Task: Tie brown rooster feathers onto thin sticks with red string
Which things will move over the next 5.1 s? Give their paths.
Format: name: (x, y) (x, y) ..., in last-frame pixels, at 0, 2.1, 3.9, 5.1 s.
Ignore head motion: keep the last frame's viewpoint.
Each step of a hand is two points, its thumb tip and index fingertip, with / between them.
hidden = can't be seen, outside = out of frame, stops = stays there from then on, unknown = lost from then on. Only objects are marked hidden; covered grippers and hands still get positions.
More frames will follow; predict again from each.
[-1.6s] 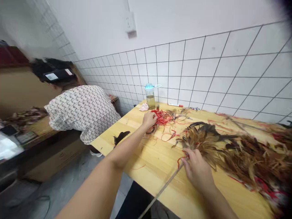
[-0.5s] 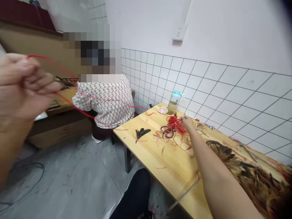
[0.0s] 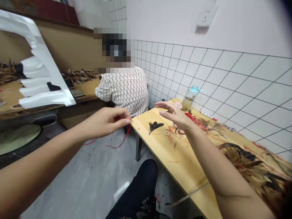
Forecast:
length of red string: (122, 140) hidden (113, 124) hidden
tangled pile of red string: (194, 120) (204, 122) (202, 132) (194, 128)
left hand: (131, 120)/(128, 123) (212, 108)/(208, 109) (104, 97)/(103, 98) unknown
right hand: (159, 111)/(155, 105) (208, 135)/(207, 132) (166, 126)/(167, 121) (194, 122)/(193, 120)

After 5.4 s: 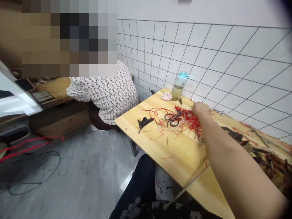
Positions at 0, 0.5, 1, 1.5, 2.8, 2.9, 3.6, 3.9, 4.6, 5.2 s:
thin stick with brown and black feathers tied on: (217, 149) (217, 149) (217, 149) (217, 149) (217, 149) (217, 149) (216, 157) (221, 154) (224, 153) (224, 155)
length of red string: hidden (98, 172) (193, 185) (185, 137) (195, 157) (195, 158) (184, 157) (213, 150) (219, 151) (219, 155)
right hand: (194, 108)/(194, 107) (204, 110)/(201, 112) (213, 183)/(202, 179) (250, 179)/(241, 183) (217, 167)/(212, 166) (216, 167)/(211, 166) (213, 164)/(211, 158) (218, 156)/(216, 151) (220, 154)/(217, 156) (223, 157)/(220, 157)

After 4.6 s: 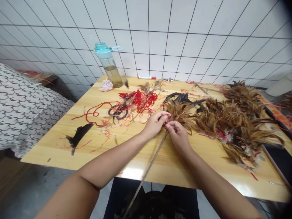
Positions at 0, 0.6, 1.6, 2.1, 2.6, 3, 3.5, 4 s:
length of red string: (166, 122) (166, 126) (143, 145) (145, 145) (146, 144) (162, 131) (146, 145) (146, 146)
left hand: (168, 117)/(170, 116) (169, 127)/(167, 124) (166, 128)/(166, 128) (164, 127)/(167, 125) (163, 126)/(167, 125) (166, 128)/(168, 130) (163, 125)/(166, 124) (166, 128)/(167, 127)

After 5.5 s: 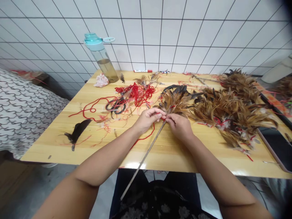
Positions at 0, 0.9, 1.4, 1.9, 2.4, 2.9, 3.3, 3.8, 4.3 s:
left hand: (163, 115)/(163, 113) (166, 122)/(165, 122) (165, 119)/(163, 116) (166, 122)/(164, 119) (164, 119)/(164, 117) (164, 119)/(165, 119) (165, 119)/(165, 118) (159, 115)/(158, 115) (160, 115)/(158, 114)

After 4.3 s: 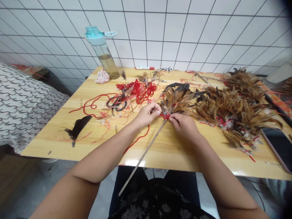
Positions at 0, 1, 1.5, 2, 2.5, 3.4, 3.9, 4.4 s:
thin stick with brown and black feathers tied on: (167, 114) (169, 116) (169, 116) (168, 117) (170, 109) (178, 108) (176, 109) (173, 114)
length of red string: (142, 136) (164, 119) (164, 119) (163, 124) (166, 117) (144, 135) (146, 129) (164, 125)
left hand: (162, 113)/(160, 113) (164, 118)/(164, 119) (161, 118)/(161, 118) (167, 126)/(161, 127) (174, 119)/(168, 121) (165, 113)/(162, 115) (161, 110)/(159, 113) (169, 115)/(170, 116)
right hand: (171, 119)/(169, 120) (166, 120)/(164, 120) (167, 121)/(165, 123) (184, 110)/(181, 112) (172, 115)/(169, 119) (176, 112)/(174, 116) (175, 116)/(176, 121) (172, 120)/(171, 124)

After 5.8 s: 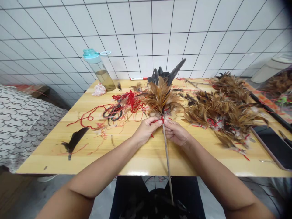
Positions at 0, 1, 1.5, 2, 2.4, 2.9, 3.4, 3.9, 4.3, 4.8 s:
length of red string: (152, 135) hidden hidden (133, 144) (133, 144) (133, 144) (133, 144) (133, 144) (138, 140) (155, 120)
small bunch of brown feathers: hidden (219, 117) (211, 113) (198, 103) (162, 105) (155, 110) (156, 113) (158, 109) (159, 105) (154, 105)
left hand: (164, 122)/(163, 122) (189, 128)/(194, 126) (212, 127)/(208, 126) (211, 108)/(207, 107) (167, 107)/(164, 108) (158, 115)/(159, 118) (159, 115)/(160, 118) (161, 114)/(165, 109) (158, 116)/(154, 121) (162, 119)/(159, 123)

